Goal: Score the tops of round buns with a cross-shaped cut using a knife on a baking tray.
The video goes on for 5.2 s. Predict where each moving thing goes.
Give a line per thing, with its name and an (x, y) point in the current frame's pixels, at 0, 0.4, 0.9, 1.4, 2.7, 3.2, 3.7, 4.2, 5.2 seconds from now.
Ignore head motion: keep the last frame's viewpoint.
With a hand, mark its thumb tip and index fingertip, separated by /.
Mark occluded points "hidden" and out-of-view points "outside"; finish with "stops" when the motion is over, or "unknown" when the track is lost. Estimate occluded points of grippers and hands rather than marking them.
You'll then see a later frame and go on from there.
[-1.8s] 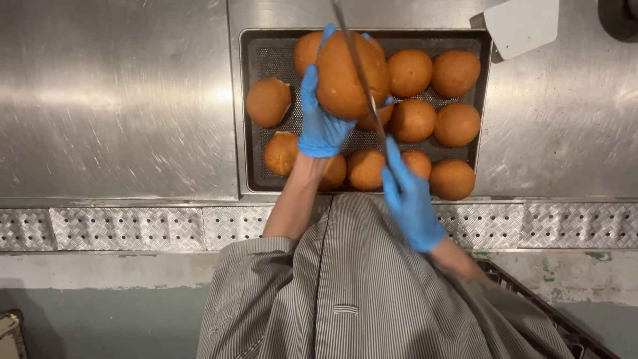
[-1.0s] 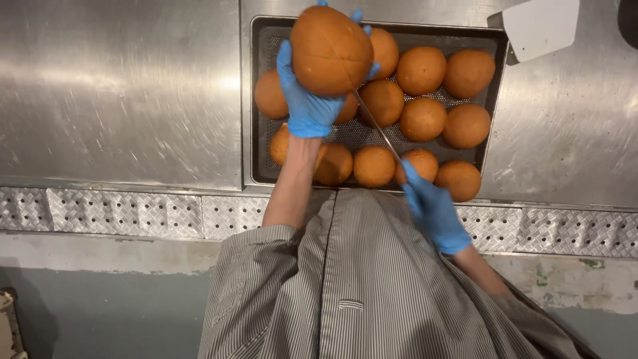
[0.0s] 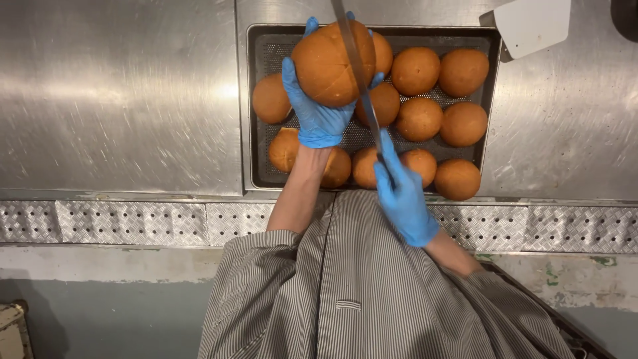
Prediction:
long serrated bread knife: (366, 98) (354, 97) (348, 106) (369, 137) (423, 105) (379, 94) (374, 88) (374, 90) (377, 78)
round brown bun: (334, 64) (317, 58) (308, 66) (264, 33) (277, 62) stops
round brown bun: (316, 48) (316, 48) (316, 48) (316, 48) (340, 70) (359, 69) (370, 65) (376, 70) (352, 58)
left hand: (291, 62)/(312, 28) (281, 58)/(303, 22) (285, 64)/(306, 25) (233, 25)/(249, 10) (305, 69)/(319, 65) (323, 69)/(347, 59) (335, 72)/(361, 52) (339, 72)/(361, 60) (306, 57)/(328, 26)
right hand: (378, 169)/(383, 132) (374, 178)/(378, 143) (361, 158)/(360, 119) (409, 201)/(403, 169) (433, 184)/(438, 150) (388, 161)/(393, 127) (388, 173)/(393, 141) (384, 154)/(387, 125) (384, 149)/(393, 111)

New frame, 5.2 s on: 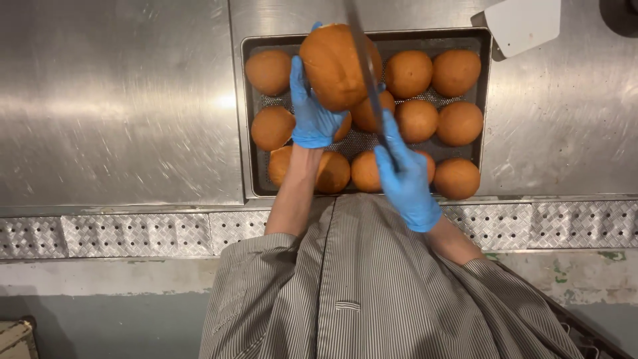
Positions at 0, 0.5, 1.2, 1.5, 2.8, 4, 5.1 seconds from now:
long serrated bread knife: (370, 82) (359, 88) (352, 120) (434, 111) (355, 83) (453, 115) (401, 80)
round brown bun: (337, 67) (342, 77) (302, 55) (306, 58) (338, 73) (325, 60) (325, 60)
round brown bun: (374, 58) (374, 58) (374, 58) (374, 58) (374, 58) (374, 58) (407, 70)
left hand: (299, 62)/(321, 31) (305, 71)/(332, 35) (257, 57)/(286, 21) (255, 58)/(282, 26) (300, 77)/(323, 34) (358, 52)/(355, 27) (351, 52)/(387, 42)
right hand: (379, 152)/(387, 114) (372, 158)/(377, 125) (384, 180)/(380, 151) (440, 185)/(447, 160) (364, 149)/(365, 110) (451, 193)/(462, 160) (399, 151)/(410, 119)

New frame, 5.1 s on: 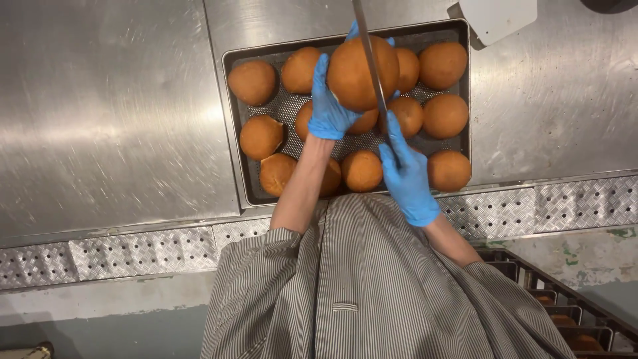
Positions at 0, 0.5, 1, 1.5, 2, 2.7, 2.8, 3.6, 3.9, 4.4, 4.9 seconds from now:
long serrated bread knife: (376, 80) (378, 74) (355, 86) (403, 109) (349, 79) (348, 82) (343, 81) (370, 81) (349, 77) (344, 85) (345, 94)
round brown bun: (363, 73) (374, 82) (348, 74) (309, 61) (336, 67) (342, 72) (334, 66) (322, 65) stops
left hand: (326, 57)/(361, 44) (339, 72)/(366, 59) (310, 62)/(342, 36) (271, 55)/(294, 31) (298, 65)/(314, 31) (304, 78)/(324, 37) (295, 71)/(315, 32) (290, 67)/(298, 39) (292, 69)/(298, 31) (282, 71)/(296, 32) (289, 72)/(304, 33)
right hand: (383, 150)/(389, 117) (382, 142)/(388, 108) (372, 156)/(373, 125) (417, 180)/(421, 153) (360, 145)/(363, 112) (362, 146)/(363, 113) (358, 147)/(358, 114) (379, 150)/(383, 110) (364, 149)/(369, 111) (361, 162)/(363, 122) (368, 180)/(370, 146)

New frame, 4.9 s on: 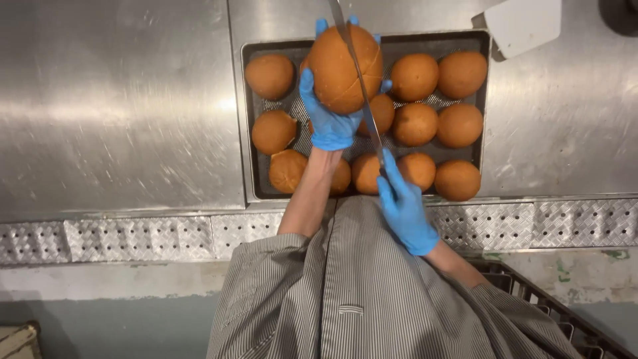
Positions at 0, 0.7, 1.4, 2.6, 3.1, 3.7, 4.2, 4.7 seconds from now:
long serrated bread knife: (365, 98) (359, 108) (489, 124) (391, 98) (376, 105) (377, 97) (404, 160) (377, 87)
round brown bun: (345, 69) (351, 59) (373, 61) stops
round brown bun: (375, 115) (375, 115) (375, 115) (376, 104) (371, 94) (375, 86) (326, 60) (363, 77)
left hand: (312, 72)/(329, 35) (302, 67)/(324, 40) (354, 57)/(337, 45) (338, 81)/(365, 82) (337, 85)/(363, 68) (339, 76)/(366, 58) (286, 52)/(323, 31) (324, 69)/(338, 39)
right hand: (380, 184)/(385, 152) (371, 167)/(373, 132) (490, 210)/(498, 178) (403, 177)/(406, 150) (392, 189)/(396, 160) (389, 164)/(390, 133) (435, 220)/(433, 193) (387, 157)/(393, 121)

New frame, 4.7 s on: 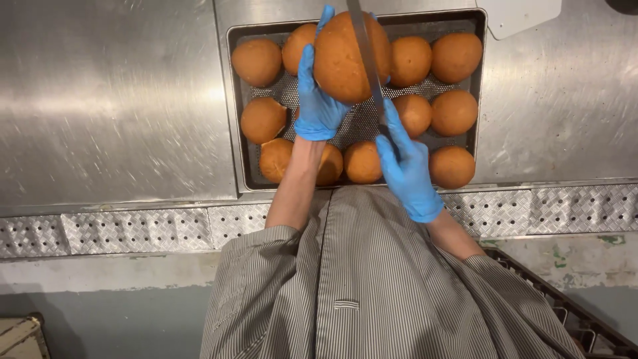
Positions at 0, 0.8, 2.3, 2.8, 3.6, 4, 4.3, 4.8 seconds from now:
long serrated bread knife: (370, 68) (356, 82) (403, 79) (370, 77) (358, 84) (358, 99) (369, 120) (509, 131)
round brown bun: (352, 57) (340, 63) (354, 50) (349, 56) (344, 63) (340, 57) (333, 45) (370, 104)
left hand: (313, 49)/(328, 15) (303, 59)/(329, 29) (305, 48)/(316, 16) (301, 50)/(324, 15) (300, 58)/(325, 31) (294, 56)/(318, 33) (288, 42)/(308, 21) (358, 96)/(348, 84)
right hand: (381, 143)/(387, 105) (376, 166)/(378, 131) (413, 163)/(417, 121) (380, 156)/(388, 116) (370, 158)/(372, 123) (366, 151)/(367, 116) (392, 191)/(394, 156) (505, 220)/(517, 183)

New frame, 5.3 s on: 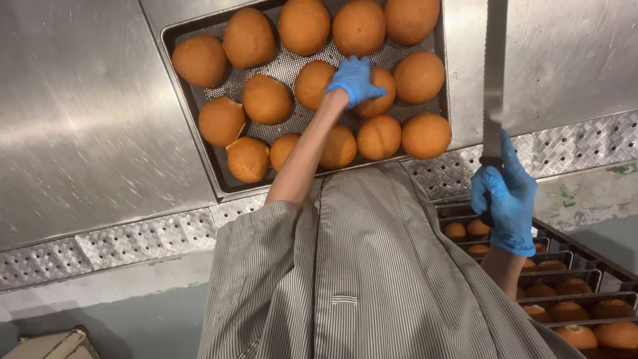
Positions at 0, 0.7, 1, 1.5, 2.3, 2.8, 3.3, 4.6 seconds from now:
long serrated bread knife: (494, 80) (431, 64) (385, 71) (337, 67) (315, 69) (330, 98) (372, 60) (295, 72)
round brown bun: (373, 92) (363, 96) (343, 85) (327, 72) (298, 59) (277, 48) (268, 39) (259, 55)
left hand: (381, 92)/(363, 65) (324, 66)/(357, 64) (303, 51)/(340, 42) (293, 59)/(312, 30) (261, 44)/(286, 17) (236, 31)/(275, 2) (221, 38)/(245, 2) (215, 48)/(244, 17)
right hand: (484, 171)/(502, 130) (424, 133)/(440, 101) (392, 155)/(398, 121) (369, 160)/(366, 128) (354, 157)/(350, 127) (361, 160)/(355, 129) (390, 154)/(397, 113) (330, 148)/(322, 113)

